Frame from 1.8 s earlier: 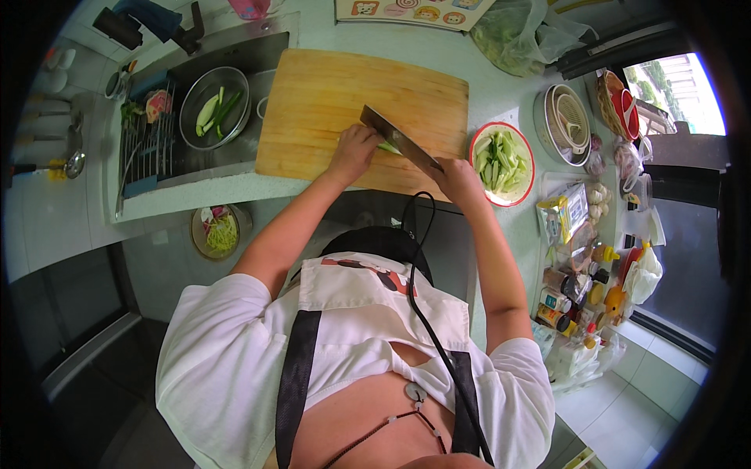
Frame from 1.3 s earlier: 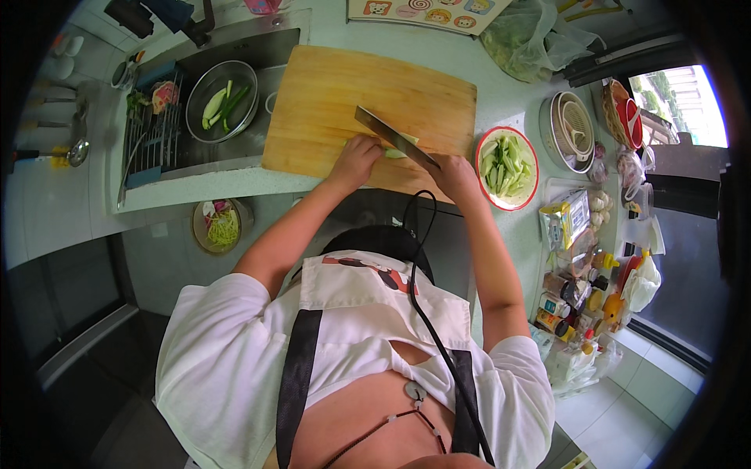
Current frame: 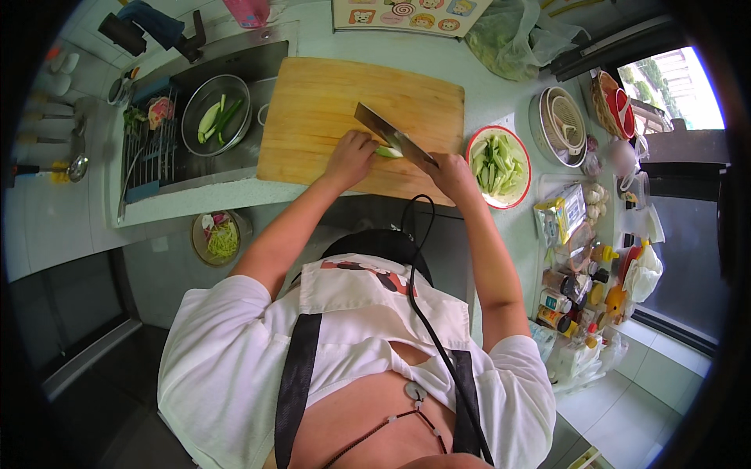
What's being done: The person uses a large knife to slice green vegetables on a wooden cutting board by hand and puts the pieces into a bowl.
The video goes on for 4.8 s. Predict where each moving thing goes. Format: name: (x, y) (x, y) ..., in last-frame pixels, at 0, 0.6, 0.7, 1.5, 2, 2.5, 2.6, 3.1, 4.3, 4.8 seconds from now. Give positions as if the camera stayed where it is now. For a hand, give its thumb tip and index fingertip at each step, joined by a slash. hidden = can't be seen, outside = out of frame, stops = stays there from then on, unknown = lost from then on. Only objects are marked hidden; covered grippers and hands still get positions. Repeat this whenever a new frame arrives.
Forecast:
cleaver with wooden handle: (394, 134) (376, 133) (377, 131) (367, 139) (390, 137) (383, 138) (382, 137) (384, 147) (453, 140) (405, 129)
pale cucumber piece cut into slices: (388, 150) (386, 152) (385, 152) (392, 149) (400, 145) (398, 144) (398, 144) (396, 145) (399, 142) (403, 129)
left hand: (372, 154)/(378, 143) (369, 157)/(375, 148) (367, 158)/(372, 151) (364, 161)/(370, 152) (374, 156)/(380, 147) (373, 162)/(377, 155) (371, 162)/(376, 153) (367, 162)/(369, 155) (387, 146)/(377, 122) (411, 141)/(400, 119)
right hand: (425, 162)/(428, 161) (403, 157)/(411, 157) (404, 155)/(410, 155) (398, 167)/(403, 159) (419, 165)/(426, 165) (409, 166)/(417, 165) (407, 165)/(414, 162) (414, 174)/(421, 174) (452, 167)/(455, 169) (410, 162)/(411, 163)

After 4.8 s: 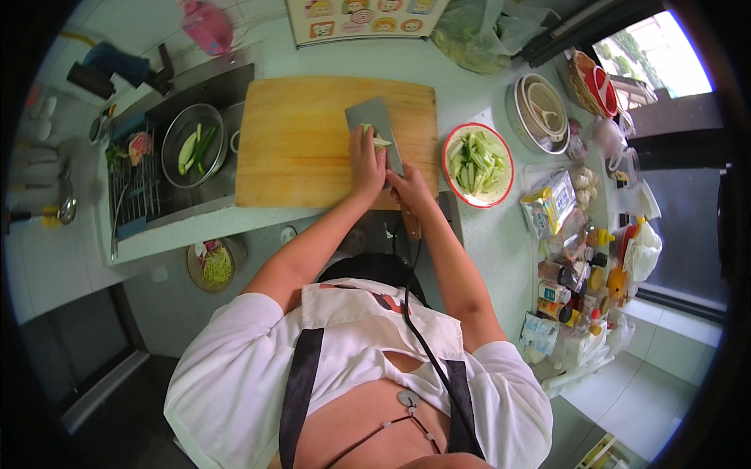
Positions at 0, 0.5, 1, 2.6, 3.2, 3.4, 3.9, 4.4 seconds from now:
cleaver with wooden handle: (378, 138) (477, 153) (511, 191) (519, 169) (516, 178) (521, 177) (449, 133) (353, 120)
pale cucumber piece cut into slices: (375, 138) (473, 146) (478, 155) hidden hidden hidden hidden hidden
left hand: (385, 150)/(371, 129) (471, 158)/(473, 136) (489, 167)/(493, 147) (352, 138)/(358, 137) (346, 142)/(350, 139) (346, 142)/(351, 139) (298, 150)/(303, 145) (220, 164)/(221, 159)
right hand: (387, 171)/(388, 172) (467, 188)/(467, 187) (500, 215)/(499, 215) (504, 194)/(511, 195) (494, 202)/(502, 202) (505, 201)/(510, 208) (446, 173)/(449, 159) (372, 164)/(369, 138)

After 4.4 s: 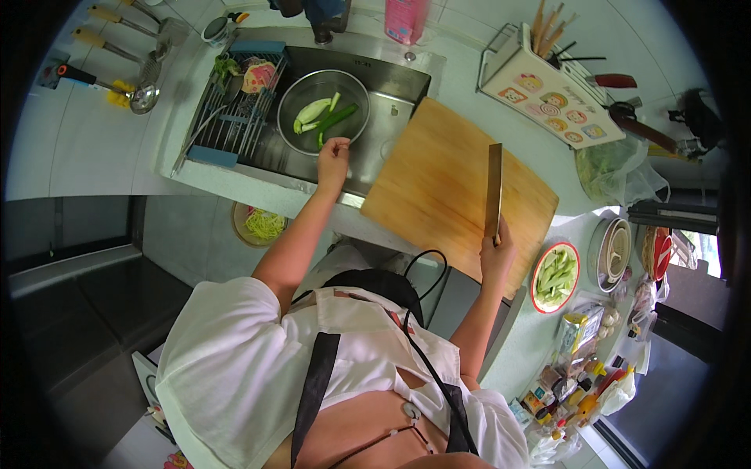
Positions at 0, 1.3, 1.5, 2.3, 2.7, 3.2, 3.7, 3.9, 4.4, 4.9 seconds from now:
cleaver with wooden handle: (494, 192) (479, 203) (485, 205) (509, 235) (519, 247) (525, 254) (514, 254) (515, 254) (513, 257) (511, 250)
long dark green cucumber piece: (337, 117) (340, 137) (337, 124) (428, 148) (463, 192) stops
thin curved cucumber strip: (325, 114) (330, 117) (330, 118) (423, 132) (464, 176) (460, 180) stops
short cucumber piece: hidden hidden hidden hidden hidden (479, 236) (485, 238) (483, 244) (497, 247) (494, 250)
left hand: (345, 147)/(347, 142) (319, 146)/(320, 137) (317, 134)/(318, 124) (397, 151)/(401, 139) (447, 185)/(452, 173) (475, 239)/(486, 235) (478, 244)/(488, 241) (479, 242)/(486, 238) (493, 245)/(497, 242) (490, 246)/(493, 246)
right hand: (490, 239)/(498, 215) (467, 253)/(480, 229) (475, 254)/(488, 229) (497, 282)/(510, 259) (505, 289)/(519, 269) (517, 294)/(527, 272) (512, 290)/(518, 279) (512, 290)/(517, 278) (513, 294)/(514, 284) (509, 283)/(507, 284)

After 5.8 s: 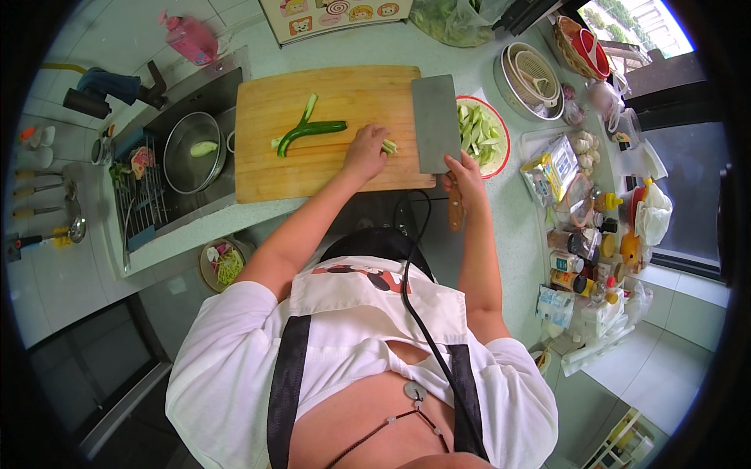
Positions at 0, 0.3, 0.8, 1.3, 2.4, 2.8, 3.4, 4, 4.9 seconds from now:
cleaver with wooden handle: (437, 125) (470, 135) (497, 165) (460, 136) (387, 139) (363, 131) (376, 141) (359, 134) (382, 137)
long dark green cucumber piece: (310, 129) (310, 129) (310, 129) (310, 129) (340, 144) (339, 147) (333, 156) (337, 166) (347, 146)
short cucumber piece: (388, 147) (393, 148) (443, 135) hidden hidden hidden hidden hidden hidden
left hand: (383, 148)/(386, 137) (389, 151)/(391, 141) (441, 148)/(445, 139) (393, 143)/(395, 138) (361, 152)/(369, 144) (361, 154)/(368, 145) (358, 166)/(366, 155) (351, 168)/(356, 155) (359, 160)/(365, 144)
right hand: (447, 156)/(443, 154) (473, 167)/(470, 166) (492, 197)/(489, 194) (464, 174)/(460, 171) (421, 164)/(418, 157) (396, 152)/(397, 146) (412, 162)/(417, 162) (392, 155)/(392, 150) (415, 157)/(416, 152)

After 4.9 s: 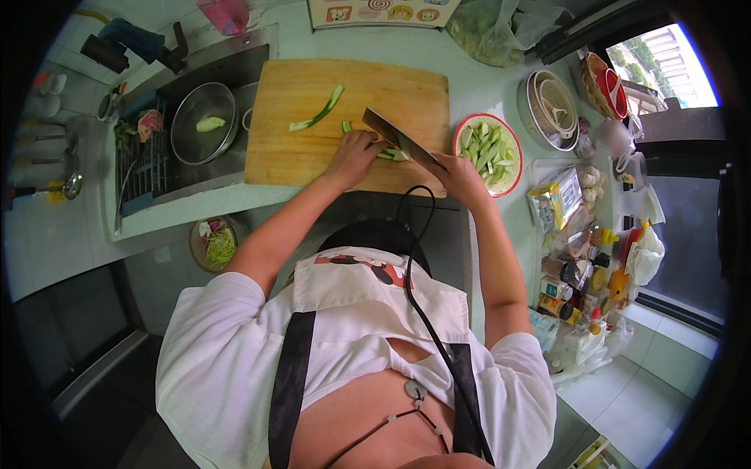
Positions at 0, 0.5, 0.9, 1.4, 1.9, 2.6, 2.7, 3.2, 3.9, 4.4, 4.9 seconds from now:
cleaver with wooden handle: (402, 140) (411, 152) (396, 139) (405, 155) (392, 146) (394, 148) (390, 145) (389, 138) (380, 132) (397, 138) (402, 136)
left hand: (375, 159)/(384, 144) (377, 159)/(384, 147) (378, 160)/(384, 150) (375, 162)/(382, 153) (370, 174)/(376, 167) (376, 165)/(384, 155) (377, 166)/(385, 156) (368, 165)/(378, 156) (372, 158)/(380, 149) (372, 149)/(379, 139) (371, 146)/(381, 135)
right hand: (432, 165)/(433, 160) (446, 179)/(444, 173) (428, 165)/(428, 159) (442, 181)/(441, 173) (423, 171)/(422, 163) (426, 176)/(429, 173) (418, 171)/(422, 168) (418, 163)/(421, 162) (407, 161)/(413, 157) (423, 167)/(426, 165) (428, 166)/(433, 166)

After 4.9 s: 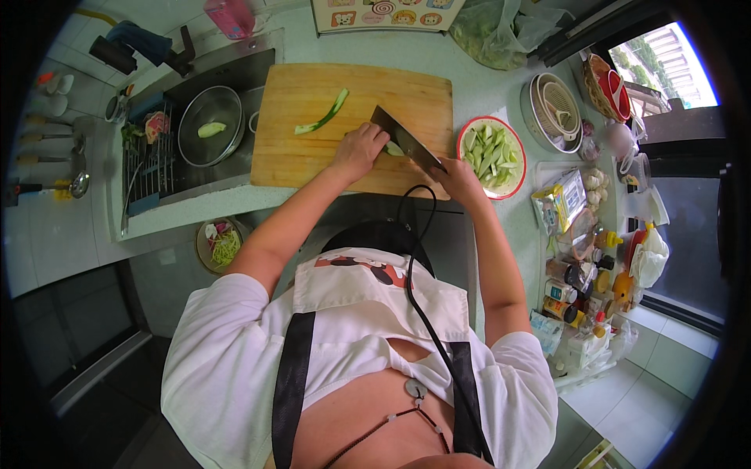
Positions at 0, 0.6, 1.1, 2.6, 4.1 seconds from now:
cleaver with wooden handle: (406, 140) (403, 150) (405, 154) (409, 164) (413, 148)
long dark green cucumber piece: (383, 144) (371, 147) (369, 145) (366, 146) (374, 154)
left hand: (376, 149)/(386, 138) (374, 160)/(379, 151) stops
right hand: (432, 169)/(437, 168) (439, 176)/(437, 166) (441, 179)/(438, 169) (441, 187)/(443, 184) (441, 183)/(443, 180)

